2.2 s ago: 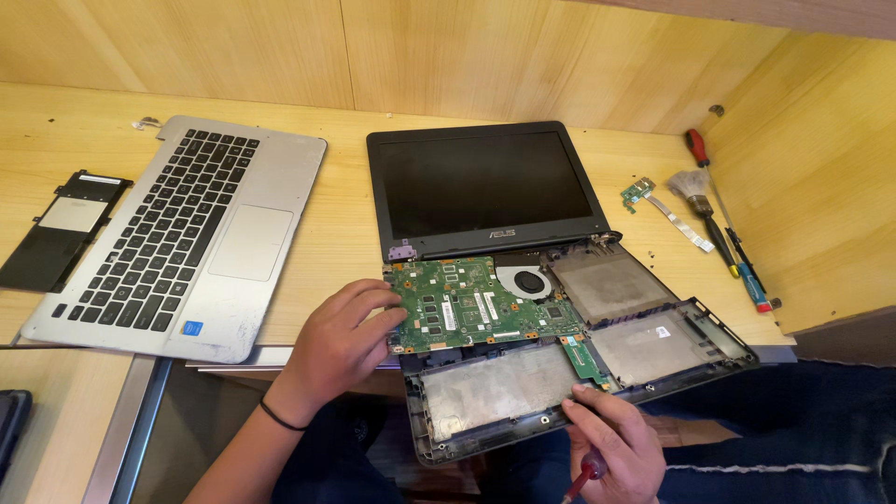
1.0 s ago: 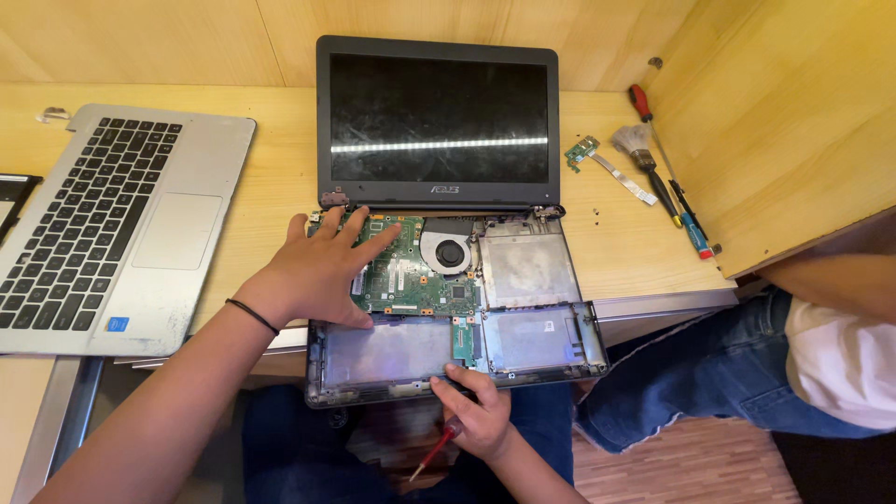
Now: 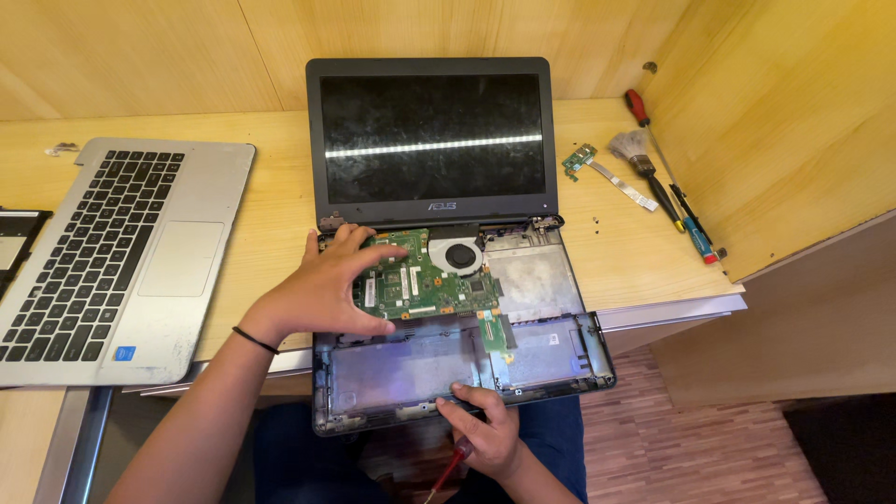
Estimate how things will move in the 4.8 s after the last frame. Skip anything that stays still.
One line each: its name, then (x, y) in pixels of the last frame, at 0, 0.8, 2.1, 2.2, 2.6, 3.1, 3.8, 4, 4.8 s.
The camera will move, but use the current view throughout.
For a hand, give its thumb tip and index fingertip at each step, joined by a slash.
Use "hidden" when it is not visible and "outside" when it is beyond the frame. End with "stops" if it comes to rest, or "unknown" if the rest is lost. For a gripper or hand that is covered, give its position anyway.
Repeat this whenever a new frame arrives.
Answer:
green motherboard with cooling fan: (423, 277) (419, 285) (414, 285) (414, 286) (404, 287) (408, 285) (406, 289) (404, 300) (406, 299)
screwdriver with translucent red handle: (452, 466) (454, 463) (493, 294) (491, 298) (478, 307) (493, 301) (516, 293) (505, 307) (523, 287)
left hand: (394, 333)/(410, 255) (392, 302)/(362, 237) (340, 266)/(339, 239) (320, 266)/(325, 231) (339, 321)/(326, 235) (345, 361)/(366, 245) (346, 361)/(360, 257) (345, 372)/(351, 278) (358, 369)/(356, 279)
right hand: (458, 411)/(441, 404) (467, 421)/(448, 401) (488, 302)/(487, 278) (485, 306)/(488, 281) (475, 318)/(485, 281) (481, 321)/(489, 275) (494, 307)/(487, 285) (492, 315)/(483, 294) (510, 303)/(497, 291)

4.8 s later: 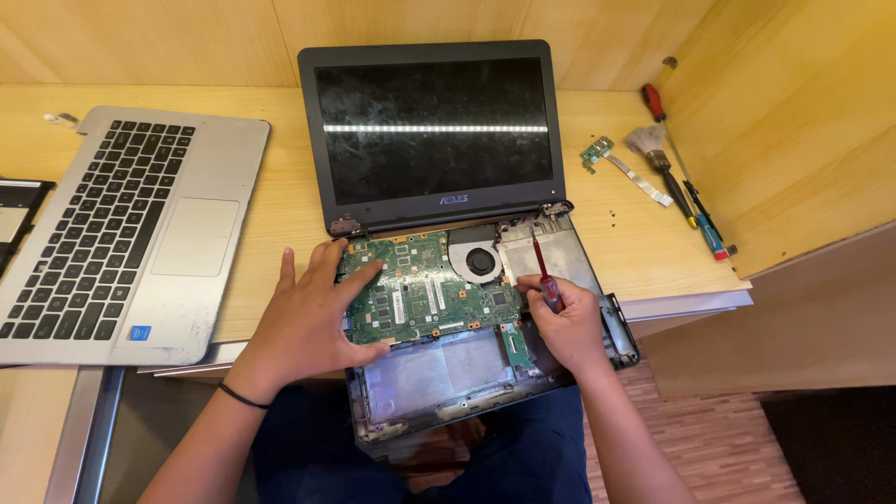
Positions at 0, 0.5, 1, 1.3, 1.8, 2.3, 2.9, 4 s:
green motherboard with cooling fan: (427, 287) (405, 269) (392, 264) stops
black ASUS laptop with open chassis: (456, 221) (444, 210) stops
screwdriver with translucent red handle: (545, 279) (516, 272) (469, 286) (469, 278) (471, 273) (481, 275) (417, 249) (483, 121)
left hand: (382, 356)/(379, 266) (367, 329)/(361, 257) (330, 318)/(321, 272) (321, 319)/(311, 272) (322, 319)/(303, 284) (321, 321)/(297, 293) (321, 324)/(298, 297) (318, 322)/(304, 296)
right hand: (531, 295)/(518, 282) (508, 299)/(492, 281) (470, 311)/(463, 281) (471, 308)/(466, 274) (480, 298)/(471, 275) (483, 299)/(474, 281) (449, 268)/(431, 250) (497, 161)/(484, 139)

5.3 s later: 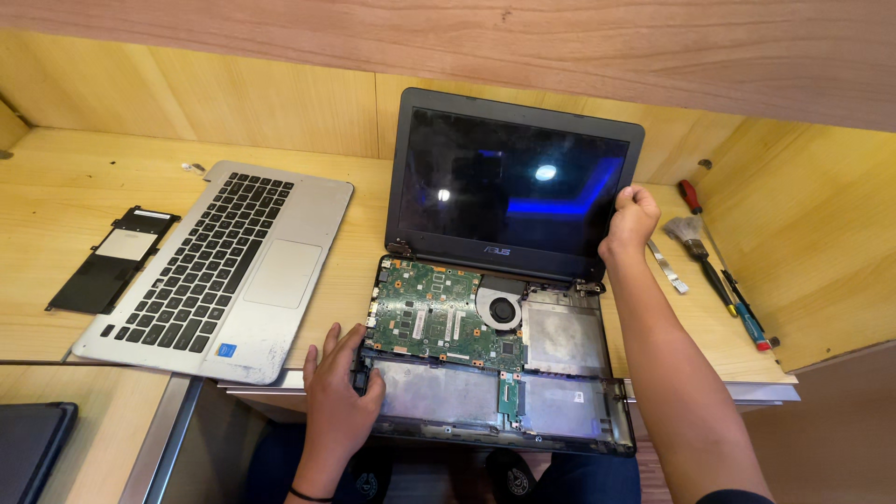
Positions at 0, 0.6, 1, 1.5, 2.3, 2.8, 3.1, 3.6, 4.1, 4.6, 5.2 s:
green motherboard with cooling fan: (448, 316) (447, 319) (447, 319) (452, 318) (451, 306) (456, 325) (458, 328) (458, 327) (460, 331) (460, 331) (456, 324)
left hand: (375, 371)/(365, 331) (398, 365)/(382, 284) (391, 371)/(412, 273) (401, 366)/(413, 283) (398, 360)/(414, 290) (410, 386)/(419, 307) (415, 392)/(418, 299) (415, 390)/(417, 308) (417, 395)/(422, 319) (462, 385)/(440, 312) (520, 353)/(509, 289)
right hand: (622, 193)/(626, 204) (648, 202)/(641, 204) (642, 197)/(636, 200) (638, 193)/(630, 193) (635, 195)/(626, 194) stops

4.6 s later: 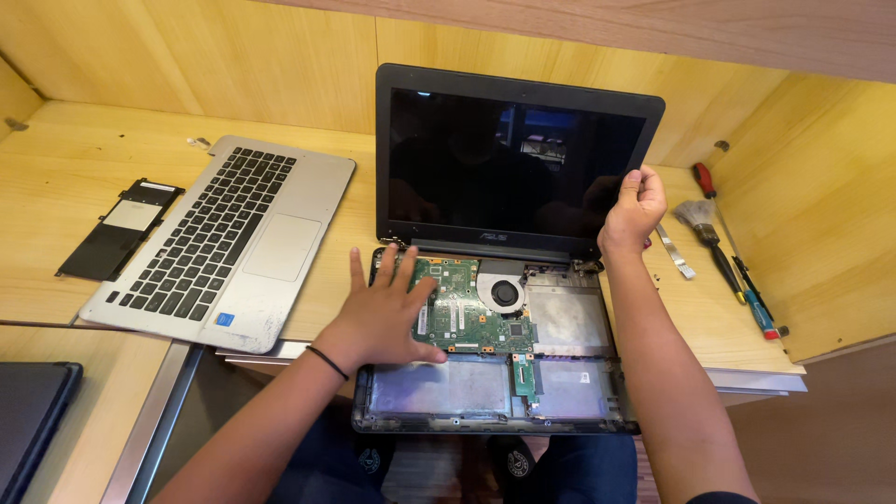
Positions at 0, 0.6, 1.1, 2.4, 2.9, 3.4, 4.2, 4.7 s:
left hand: (452, 360)/(435, 288) (515, 331)/(507, 268) (482, 377)/(489, 314) (491, 437)/(508, 345) (492, 437)/(508, 346) (494, 439)/(509, 348) (477, 371)/(480, 281) (471, 351)/(486, 268)
right hand: (642, 171)/(633, 169) (637, 170)/(629, 168) (636, 172)/(626, 167) (532, 338)/(523, 312) (544, 309)/(530, 286) (547, 278)/(520, 258) (522, 281)/(489, 267) (543, 268)/(518, 251)

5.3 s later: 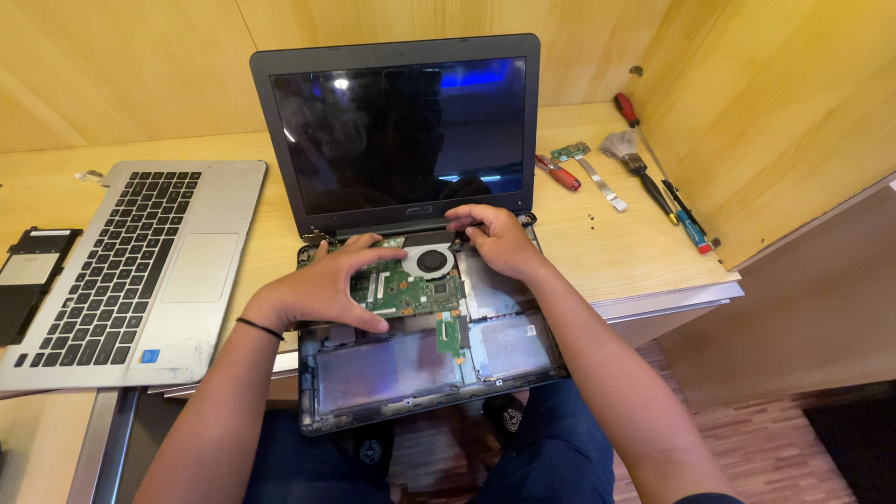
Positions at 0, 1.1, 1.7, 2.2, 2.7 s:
left hand: (391, 338)/(401, 254) (406, 347)/(408, 259) (418, 347)/(418, 278) (399, 324)/(408, 253) (388, 332)/(399, 257)
right hand: (470, 232)/(448, 215) (461, 247)/(450, 234) (454, 271)/(444, 232) (467, 244)/(454, 220) (457, 269)/(451, 261)

